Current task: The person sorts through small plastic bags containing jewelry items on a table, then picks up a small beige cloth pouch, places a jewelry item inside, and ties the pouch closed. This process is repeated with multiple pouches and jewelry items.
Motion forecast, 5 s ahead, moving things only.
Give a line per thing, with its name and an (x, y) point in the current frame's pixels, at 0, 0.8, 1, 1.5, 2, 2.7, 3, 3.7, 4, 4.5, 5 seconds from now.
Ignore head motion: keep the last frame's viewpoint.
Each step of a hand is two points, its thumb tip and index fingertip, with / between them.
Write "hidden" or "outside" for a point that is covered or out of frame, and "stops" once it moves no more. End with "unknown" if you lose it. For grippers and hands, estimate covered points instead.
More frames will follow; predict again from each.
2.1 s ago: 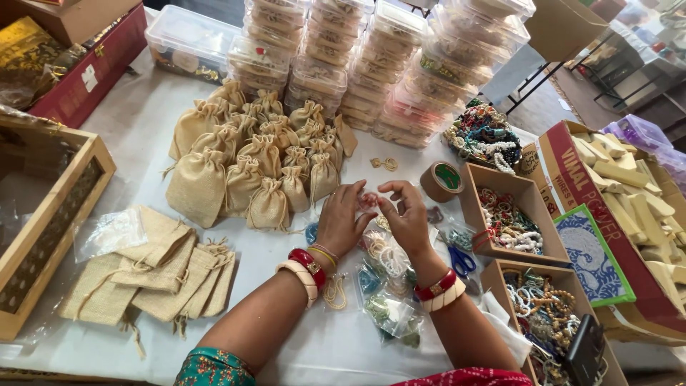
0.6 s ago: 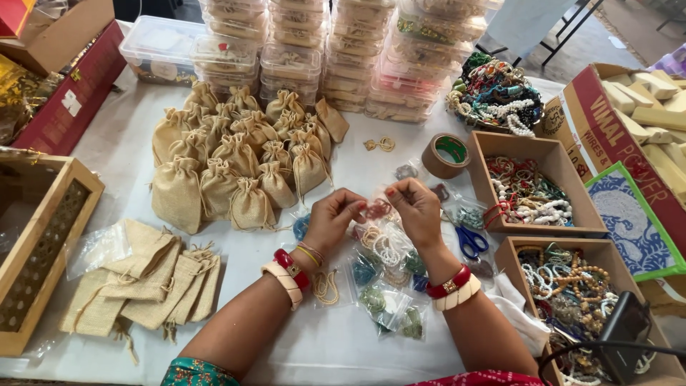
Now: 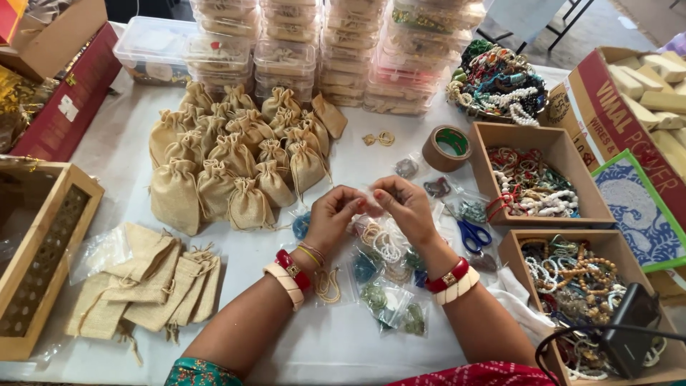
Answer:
small clear bag of red beads: (371, 206) (374, 206) (380, 207) (388, 201) (389, 194) (392, 198) (383, 200) (395, 201) (383, 192) (391, 194) (401, 186)
left hand: (360, 202)/(363, 196) (360, 199)/(356, 198) (362, 199)/(356, 200) (357, 211)/(357, 201) (350, 202)/(353, 192) (352, 199)/(355, 193) (349, 199)/(348, 194) (361, 199)/(361, 196) (340, 189)/(344, 190) (317, 179)/(310, 169) (348, 215)/(331, 181)
right hand: (378, 193)/(375, 193) (376, 197)/(378, 195) (371, 200)/(373, 194) (368, 190)/(366, 188) (365, 194)/(366, 185) (366, 202)/(363, 197) (363, 199)/(359, 192) (360, 207)/(362, 200) (362, 201)/(361, 199) (360, 216)/(355, 191) (364, 212)/(364, 177)

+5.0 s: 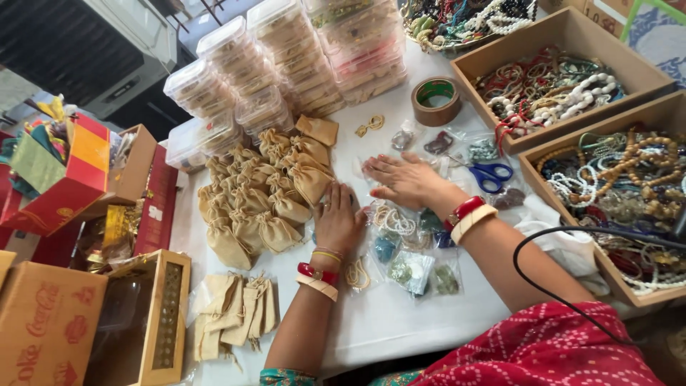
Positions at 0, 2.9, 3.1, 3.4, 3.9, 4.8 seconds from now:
small clear zip bag: hidden (124, 327) (130, 322) (238, 237) (346, 213) (347, 225)
left hand: (365, 205)/(341, 183) (130, 328)/(112, 330) (136, 322)/(134, 322) (248, 239)/(242, 240) (350, 213)/(345, 214) (353, 225)/(342, 225)

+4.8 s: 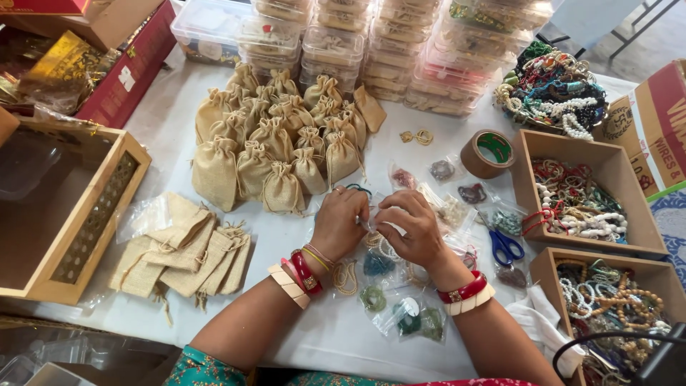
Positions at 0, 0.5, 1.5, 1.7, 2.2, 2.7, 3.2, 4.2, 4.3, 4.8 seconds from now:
small clear zip bag: (370, 220) (381, 215) (373, 212) (374, 221) (372, 221) (355, 197) (350, 187) (362, 189) (361, 189) (357, 193)
left hand: (368, 221)/(361, 216) (375, 213)/(372, 215) (378, 227)/(379, 192) (385, 250)/(395, 207) (375, 228)/(379, 214) (370, 217)/(367, 170) (364, 203)/(347, 177) (375, 214)/(366, 182) (376, 218)/(369, 183) (375, 219)/(370, 188)
right hand: (376, 224)/(380, 218) (380, 218)/(384, 221) (374, 219)/(375, 214) (375, 230)/(372, 225) (385, 230)/(369, 232) (362, 197)/(352, 198) (365, 188)/(365, 177) (377, 175)/(376, 166) (375, 177)/(373, 169) (364, 196)/(356, 179)

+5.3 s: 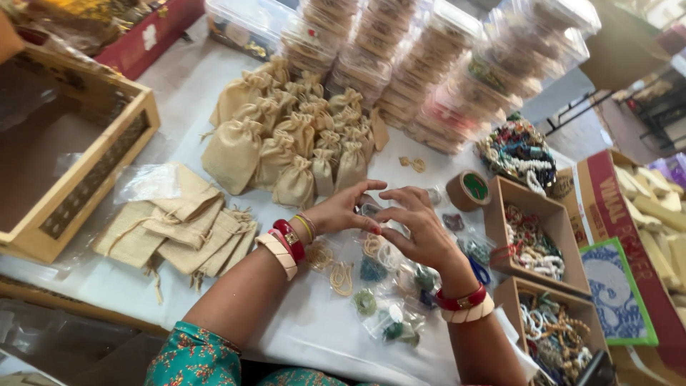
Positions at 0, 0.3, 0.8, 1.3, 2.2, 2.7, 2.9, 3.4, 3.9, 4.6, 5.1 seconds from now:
small clear zip bag: (368, 207) (376, 208) (377, 210) (386, 219) (388, 219) (391, 211) (391, 211) (391, 211) (391, 211) (391, 211) hidden
dark green bead string: (368, 208) (373, 208) (374, 212) (384, 223) (389, 216) (392, 211) (392, 211) (392, 211) (392, 211) (392, 211) hidden
small clear zip bag: (148, 182) (148, 182) (148, 182) (148, 182) (148, 182) (148, 182) (148, 182) (148, 182) (148, 182) (300, 202) (387, 214)
left hand: (379, 232)/(389, 186) (379, 215)/(383, 214) (362, 200)/(369, 200) (370, 210)/(371, 207) (388, 220)/(382, 214) (365, 178)/(351, 165) (367, 179)/(355, 166) (352, 168)/(345, 153) (99, 98)/(94, 99) (183, 157)/(185, 149) (400, 225)/(397, 195)
right hand: (381, 231)/(377, 219) (390, 219)/(395, 208) (394, 216)/(394, 207) (404, 216)/(407, 213) (394, 218)/(396, 216) (418, 206)/(409, 196) (389, 220)/(391, 189) (471, 204)/(452, 182) (424, 164)/(413, 160) (450, 205)/(446, 208) (453, 202)/(447, 204)

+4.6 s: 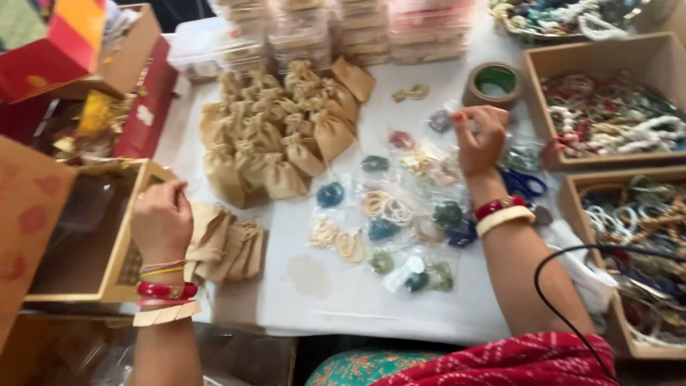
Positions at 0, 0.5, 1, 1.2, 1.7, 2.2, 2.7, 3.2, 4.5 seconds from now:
small clear zip bag: (285, 184) (375, 159) (377, 162) (380, 155) (381, 163) (371, 161) (368, 158) (371, 159) (378, 164)
gold chain with pendant: (411, 93) (411, 93) (411, 93) (411, 93) (411, 93) (411, 93) (417, 93) (383, 115) hidden
left hand: (187, 193)/(187, 186) (391, 165)/(371, 138) (391, 177)/(372, 132) (394, 176)/(375, 129) (396, 182)/(390, 148) (393, 176)/(380, 146) (393, 172)/(377, 143) (401, 172)/(370, 124) (381, 155)/(404, 124)
right hand: (456, 113)/(456, 118) (445, 112)/(443, 116) (393, 164)/(385, 158) (396, 165)/(393, 162) (387, 177)/(381, 170) (428, 126)/(414, 115) (427, 90)/(428, 77) (398, 102)/(396, 94) (385, 180)/(381, 167)

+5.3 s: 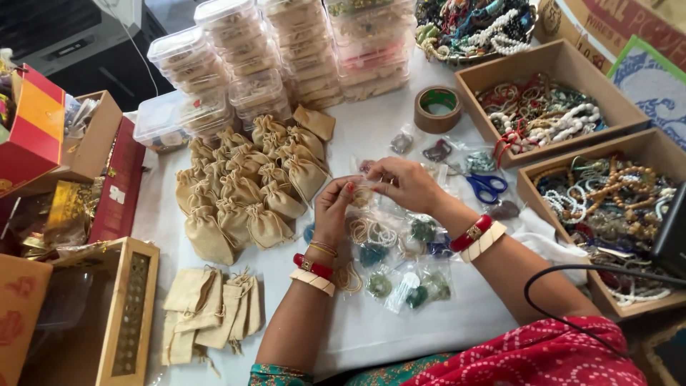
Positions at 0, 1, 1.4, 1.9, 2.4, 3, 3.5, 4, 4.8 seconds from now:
gold chain with pendant: (361, 197) (369, 201) (372, 197) (374, 189) (374, 189) (374, 189) (374, 189) (374, 189) hidden
small clear bag of maroon beads: (437, 150) (437, 150) (437, 150) (437, 150) (437, 150) (437, 150) (437, 150) (416, 151) (385, 152)
small clear bag of grey-green beads: (479, 161) (479, 161) (479, 161) (479, 161) (479, 161) hidden hidden (464, 167) (444, 178)
left hand: (351, 185)/(358, 180) (363, 189)/(363, 188) (383, 207)/(364, 173) (363, 193)/(342, 169) (377, 200)/(350, 168) (412, 229)/(397, 187) (451, 226)/(441, 189) (455, 151)/(451, 147) (387, 150)/(378, 137)
right hand: (372, 189)/(372, 180) (374, 190)/(377, 186) (373, 183)/(374, 179) (390, 164)/(384, 153) (381, 177)/(378, 148) (531, 109)/(482, 90) (504, 116)/(469, 101) (560, 118)/(516, 88) (438, 138)/(438, 137)

